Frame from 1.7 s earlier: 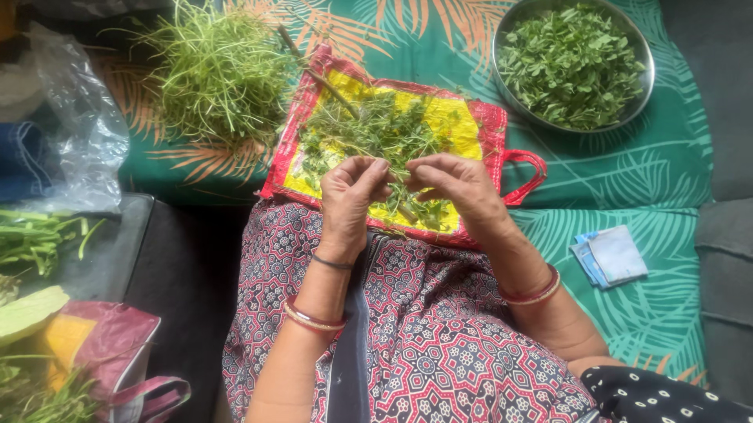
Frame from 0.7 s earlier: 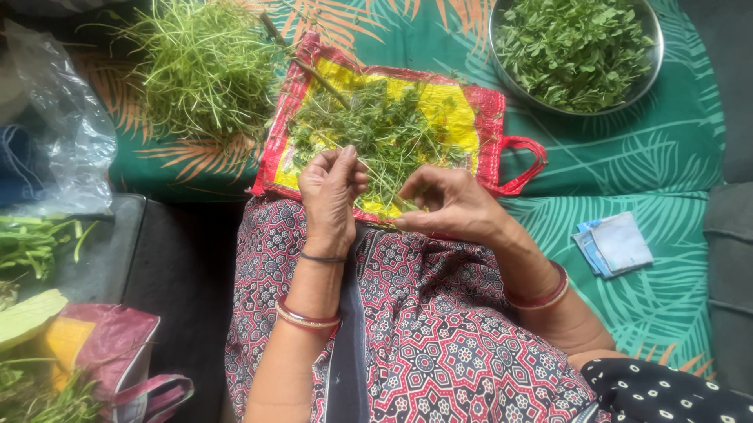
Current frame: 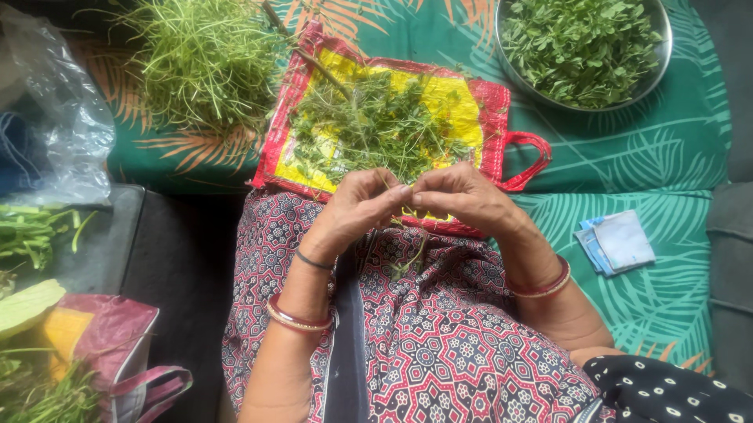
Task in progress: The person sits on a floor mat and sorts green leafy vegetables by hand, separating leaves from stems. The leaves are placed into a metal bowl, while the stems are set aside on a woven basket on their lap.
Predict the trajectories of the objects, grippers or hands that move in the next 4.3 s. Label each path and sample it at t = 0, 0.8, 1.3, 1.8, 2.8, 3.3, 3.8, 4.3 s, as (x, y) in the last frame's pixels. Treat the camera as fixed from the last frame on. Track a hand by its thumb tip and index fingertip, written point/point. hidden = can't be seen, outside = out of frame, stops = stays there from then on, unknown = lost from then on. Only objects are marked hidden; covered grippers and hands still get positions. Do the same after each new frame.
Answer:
thin leafy green sprig: (407, 209) (379, 180) (339, 164) (340, 173) hidden hidden hidden hidden
left hand: (405, 190)/(403, 202) (372, 159)/(371, 158) (350, 151)/(348, 156) (298, 145)/(323, 166) (389, 149)/(404, 150) (370, 140)/(380, 137) (325, 135)/(343, 148) (287, 147)/(295, 163)
right hand: (418, 200)/(413, 207) (408, 187)/(395, 179) (400, 201)/(396, 214) (409, 207)/(393, 205) (476, 109)/(470, 113) (423, 202)/(420, 195) (459, 156)/(441, 149) (441, 174)/(425, 167)

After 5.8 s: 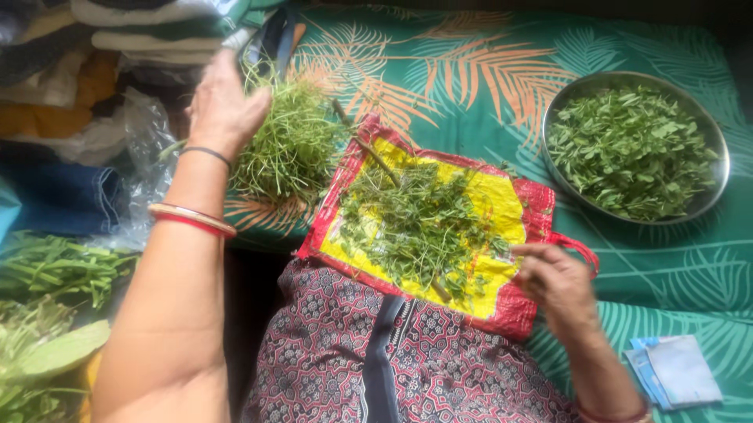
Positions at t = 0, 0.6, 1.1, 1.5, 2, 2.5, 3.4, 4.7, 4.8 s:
short green stem: hidden hidden (297, 122) (411, 196) (415, 218) (375, 206) (200, 25) hidden hidden
left hand: (259, 88)/(234, 43) (299, 139)/(287, 152) (290, 118)/(302, 119) (403, 192)/(414, 194) (409, 204)/(420, 204) (371, 190)/(378, 198) (254, 61)/(210, 36) (400, 254)/(412, 233) (406, 250)/(419, 231)
right hand: (527, 262)/(514, 250) (640, 158)/(659, 135) (515, 201)/(517, 179) (429, 219)/(420, 201) (434, 228)/(418, 226) (464, 234)/(454, 234) (647, 166)/(672, 139) (446, 242)/(443, 244) (434, 257)/(432, 261)

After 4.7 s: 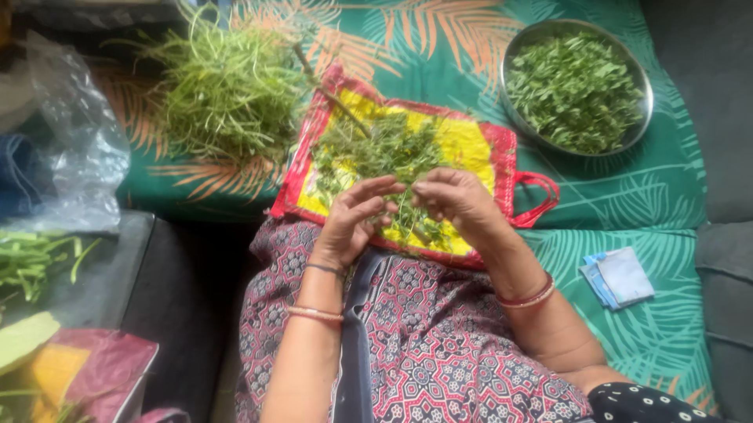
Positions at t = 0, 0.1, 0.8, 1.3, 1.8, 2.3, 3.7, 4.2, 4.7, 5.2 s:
small leafy green sprig: (405, 195) (399, 203) (383, 202) (395, 208) (393, 199) hidden hidden hidden hidden hidden
left hand: (379, 199)/(389, 178) (385, 195)/(395, 176) (374, 187)/(378, 184) (386, 196)/(393, 187) (369, 183)/(372, 192) (379, 197)/(382, 179) (393, 204)/(391, 206) (373, 189)/(371, 201) (365, 177)/(369, 197) (379, 200)/(387, 196)
right hand: (424, 184)/(421, 187) (412, 200)/(410, 204) (418, 221)/(403, 225) (396, 215)/(396, 207) (546, 132)/(549, 126) (428, 185)/(440, 186) (408, 202)/(402, 183) (446, 180)/(440, 176) (437, 221)/(441, 220) (523, 164)/(518, 165)

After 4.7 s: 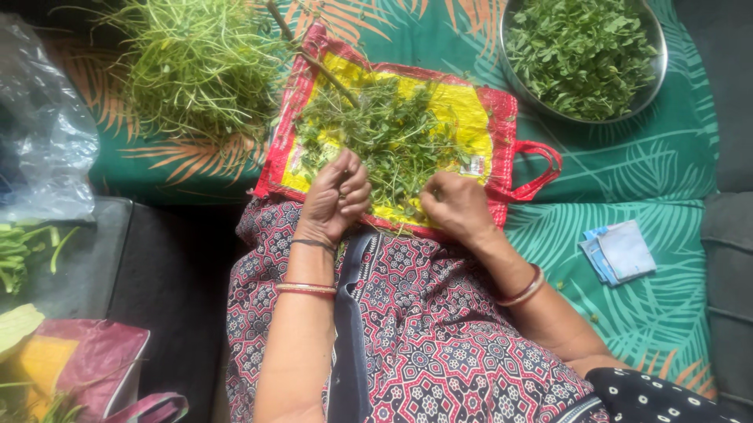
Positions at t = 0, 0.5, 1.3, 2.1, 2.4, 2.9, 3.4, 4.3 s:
wispy leafy green sprig: hidden (437, 153) (379, 182) (390, 171) (380, 179) (381, 183) hidden hidden
long leafy green sprig: hidden hidden hidden hidden hidden hidden (429, 177) (393, 226)
left hand: (343, 148)/(349, 169) (360, 172)/(368, 168) (373, 170)/(382, 162) (371, 172)/(381, 159) (372, 170)/(371, 169) (376, 174)/(374, 177) (343, 159)/(347, 178) (345, 165)/(343, 192)
right hand: (423, 191)/(427, 191) (515, 128)/(510, 128) (387, 184)/(387, 180) (405, 158)/(404, 158) (384, 179)/(386, 174) (397, 176)/(399, 179) (439, 142)/(438, 149) (374, 177)/(375, 172)

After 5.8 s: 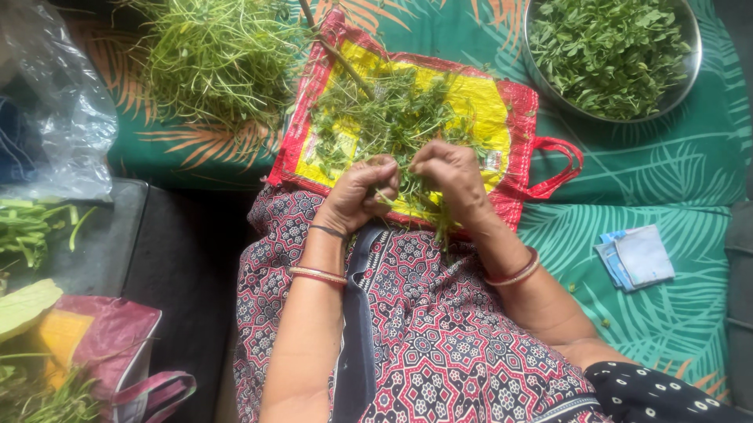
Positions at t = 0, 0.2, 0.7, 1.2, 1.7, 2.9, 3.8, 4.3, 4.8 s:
long leafy green sprig: (414, 206) (407, 197) (387, 170) (393, 169) (350, 187) hidden hidden hidden hidden
left hand: (386, 162)/(386, 173) (367, 146)/(370, 161) (342, 135)/(352, 152) (335, 135)/(344, 153) (336, 141)/(341, 160) (316, 72)/(311, 68) (265, 132)/(250, 132) (299, 202)/(283, 179) (305, 244)/(286, 188)
right hand: (425, 163)/(420, 164) (473, 135)/(468, 133) (431, 202)/(433, 197) (446, 174)/(441, 174) (473, 155)/(467, 153) (463, 157)/(457, 161) (507, 173)/(497, 178) (482, 172)/(481, 172) (490, 141)/(489, 141)

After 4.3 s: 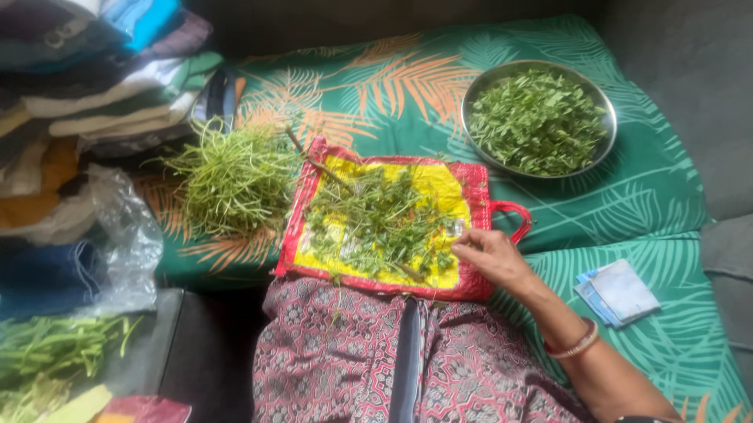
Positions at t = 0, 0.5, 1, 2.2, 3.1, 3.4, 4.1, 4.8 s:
small leafy green sprig: hidden (431, 220) (426, 215) (401, 237) hidden hidden hidden hidden
slender leafy green sprig: hidden hidden hidden hidden hidden hidden (430, 221) (406, 226)
left hand: (279, 298)/(266, 281) (272, 330)/(260, 288) (401, 247)/(384, 232) (398, 235)/(399, 234) (326, 210)/(330, 212) (349, 222)/(341, 210) (372, 232)/(373, 225) (396, 235)/(384, 210)
right hand: (453, 248)/(455, 248) (450, 222)/(450, 222) (433, 204)/(439, 203) (408, 244)/(403, 242) (516, 113)/(525, 110) (436, 225)/(438, 218) (445, 212)/(451, 209) (428, 227)/(430, 214)

